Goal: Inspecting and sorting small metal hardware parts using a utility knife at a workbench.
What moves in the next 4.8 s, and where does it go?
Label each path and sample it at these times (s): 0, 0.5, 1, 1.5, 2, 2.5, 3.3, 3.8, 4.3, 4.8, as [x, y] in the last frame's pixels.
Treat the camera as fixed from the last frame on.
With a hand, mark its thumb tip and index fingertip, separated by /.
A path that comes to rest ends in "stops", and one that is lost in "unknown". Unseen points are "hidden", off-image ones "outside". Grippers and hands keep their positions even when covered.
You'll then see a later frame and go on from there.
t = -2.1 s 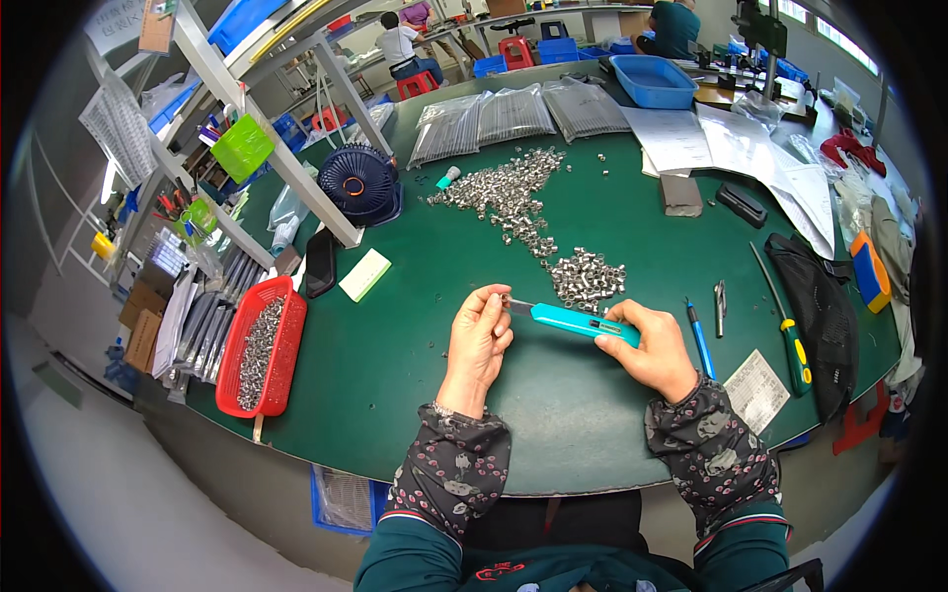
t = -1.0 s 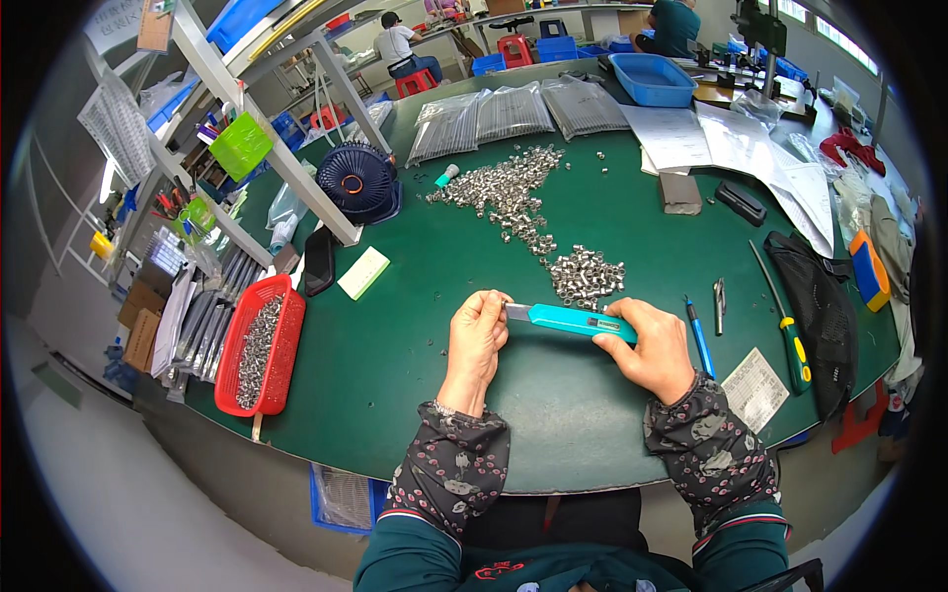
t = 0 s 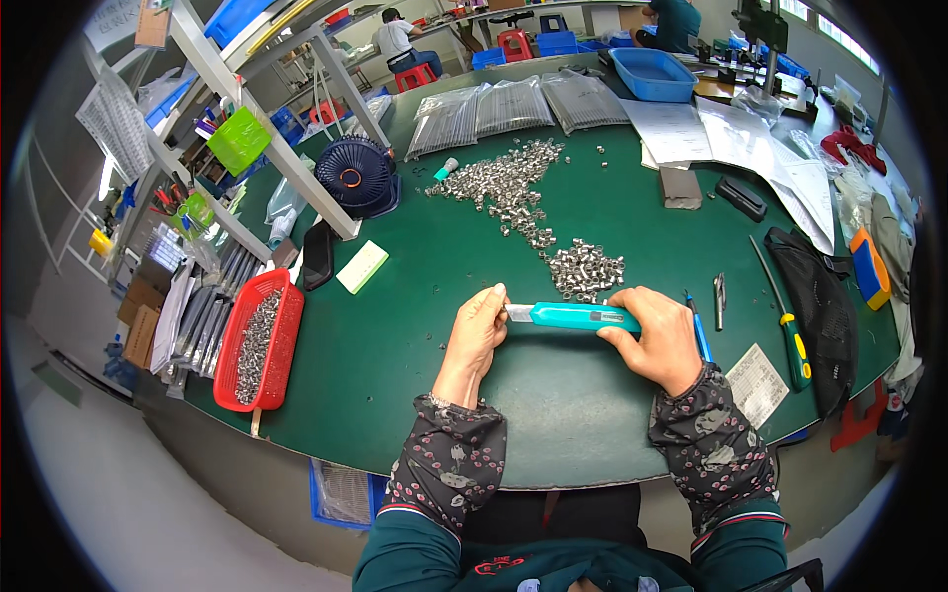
teal utility knife: [575, 315] [583, 308] [578, 309] [576, 314] [577, 312] [577, 308] [570, 282] [612, 254] [607, 253] [595, 259]
small silver metal part: [505, 303] [511, 298] [507, 290] [509, 292] [508, 296] [510, 297] [459, 288] hidden hidden hidden
left hand: [495, 283]/[506, 308] [498, 285]/[509, 300] [496, 287]/[502, 283] [499, 291]/[504, 286] [499, 288]/[509, 288] [499, 287]/[510, 292] [442, 279]/[463, 289] [544, 307]/[546, 303] [558, 300]/[552, 291] [508, 305]/[515, 295]
right hand: [606, 333]/[619, 307] [617, 323]/[630, 300] [602, 330]/[615, 316] [602, 332]/[613, 323] [606, 329]/[621, 312] [609, 328]/[624, 305] [621, 321]/[608, 298] [627, 295]/[644, 273] [619, 291]/[640, 273] [618, 300]/[616, 285]

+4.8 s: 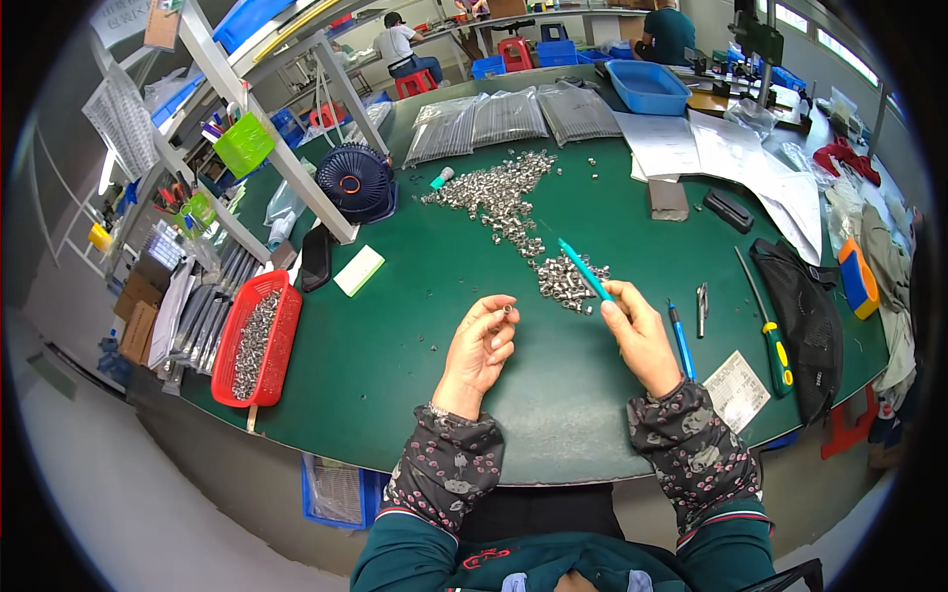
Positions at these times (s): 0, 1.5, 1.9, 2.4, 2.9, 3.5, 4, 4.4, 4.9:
teal utility knife: [582, 268] [562, 325] [560, 329] [562, 327] [560, 327] [560, 327] [562, 309] [589, 277] [603, 261]
small silver metal part: [508, 309] [499, 305] [499, 308] [502, 312] [501, 314] [498, 317] [491, 319] hidden hidden
left hand: [498, 310]/[506, 300] [493, 304]/[495, 297] [492, 304]/[500, 303] [492, 301]/[503, 306] [490, 300]/[500, 312] [488, 296]/[500, 317] [486, 298]/[490, 326] [522, 306]/[531, 314] [588, 308]/[583, 303]
right hand: [603, 307]/[603, 293] [584, 344]/[588, 324] [585, 349]/[586, 331] [587, 345]/[593, 323] [588, 344]/[594, 319] [589, 343]/[595, 317] [598, 334]/[597, 307] [616, 313]/[619, 286] [626, 296]/[635, 270]

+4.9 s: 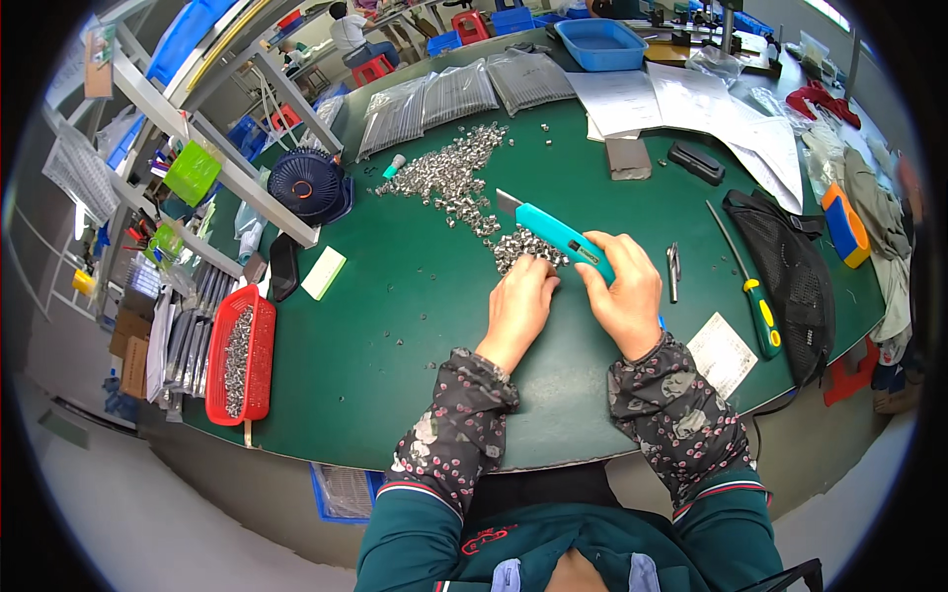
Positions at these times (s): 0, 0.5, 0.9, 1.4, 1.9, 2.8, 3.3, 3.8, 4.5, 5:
teal utility knife: [557, 234] [532, 276] [520, 310] [519, 313] [518, 311] [523, 305] [521, 309] [519, 309] [522, 293] [524, 281]
left hand: [552, 281]/[547, 277] [446, 297]/[454, 291] [440, 293]/[447, 292] [445, 292]/[456, 302] [441, 289]/[459, 304] [444, 291]/[450, 286] [447, 293]/[456, 292] [444, 290]/[457, 295] [438, 286]/[458, 301] [441, 288]/[451, 319]
right hand: [587, 267]/[592, 239] [558, 303]/[563, 272] [546, 329]/[546, 308] [548, 328]/[547, 306] stops

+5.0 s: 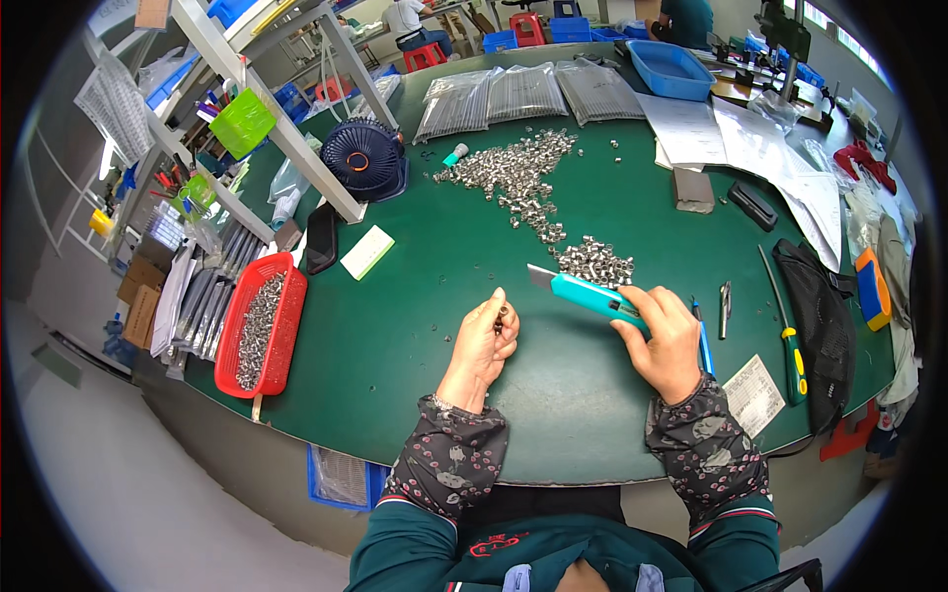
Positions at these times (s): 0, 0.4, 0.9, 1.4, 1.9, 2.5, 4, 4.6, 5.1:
teal utility knife: [590, 296] [587, 309] [616, 265] [619, 260] [618, 265] [603, 296] [594, 308] [595, 315] [604, 297]
small silver metal part: hidden hidden hidden [565, 310] [540, 301] [526, 290] stops
left hand: [498, 288]/[504, 322] [491, 287]/[501, 318] [574, 300]/[567, 295] [564, 314]/[564, 298] [529, 297]/[542, 298] [517, 290]/[522, 281] [518, 290]/[519, 278] [530, 298]/[530, 286] [521, 294]/[523, 281]
right hand: [620, 326]/[626, 295] [624, 332]/[616, 306] [640, 303]/[648, 272] [644, 302]/[653, 270] [643, 306]/[650, 273] [629, 317]/[634, 294] [617, 331]/[624, 310] [619, 337]/[625, 318] [625, 322]/[634, 300]

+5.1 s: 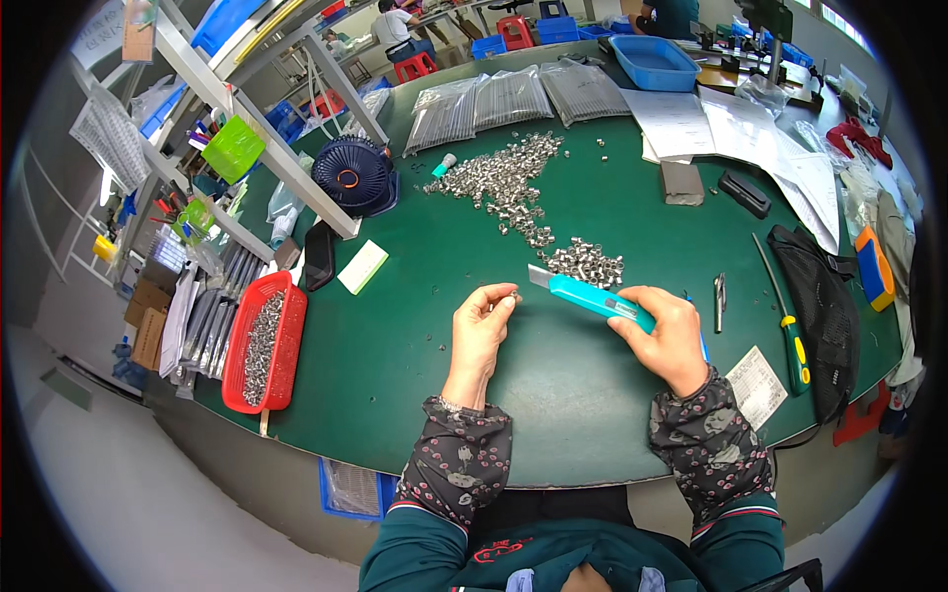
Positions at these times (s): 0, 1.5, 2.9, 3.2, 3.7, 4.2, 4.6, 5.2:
teal utility knife: [592, 297] [591, 300] [580, 315] [616, 262] [611, 260] [598, 277] [573, 321] [575, 323]
small silver metal part: hidden hidden hidden hidden hidden [531, 303] [503, 298] [508, 304]
left hand: [512, 300]/[513, 287] [510, 300]/[515, 288] [510, 299]/[512, 286] [511, 300]/[509, 302] [570, 303]/[568, 290] [524, 303]/[526, 299] [491, 297]/[499, 291] [499, 298]/[508, 298]
right hand: [615, 322]/[624, 299] [613, 324]/[619, 302] [605, 334]/[612, 310] [631, 295]/[641, 277] [631, 290]/[642, 272] [617, 307]/[627, 284] [597, 343]/[599, 321] [600, 342]/[603, 320]

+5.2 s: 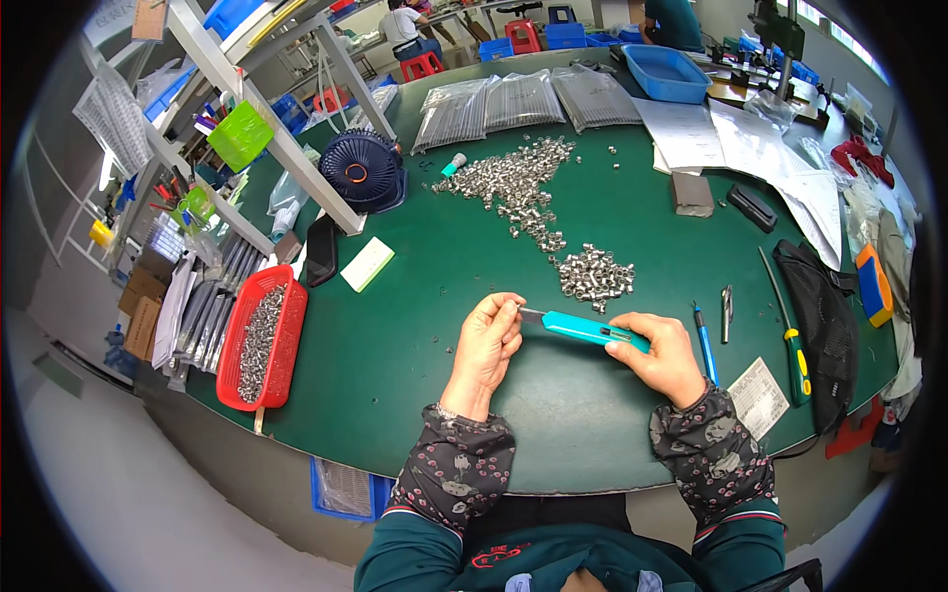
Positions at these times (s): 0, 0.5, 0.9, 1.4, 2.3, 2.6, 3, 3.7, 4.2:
small silver metal part: [518, 308] [518, 312] [518, 313] [515, 318] [518, 336] [518, 317] [516, 303] [519, 308] [519, 312]
left hand: [510, 301]/[519, 302] [509, 300]/[517, 306] [507, 298]/[514, 312] [507, 299]/[513, 317] [522, 320]/[513, 338] [508, 303]/[516, 317] [507, 303]/[510, 295] [515, 307]/[519, 298] [514, 310]/[521, 305]
right hand: [610, 349]/[613, 327] [612, 347]/[617, 324] [612, 349]/[618, 326] [612, 350]/[618, 326] [624, 346]/[627, 319] [625, 347]/[631, 318] [614, 348]/[621, 329] [612, 348]/[619, 334] [618, 344]/[626, 324]

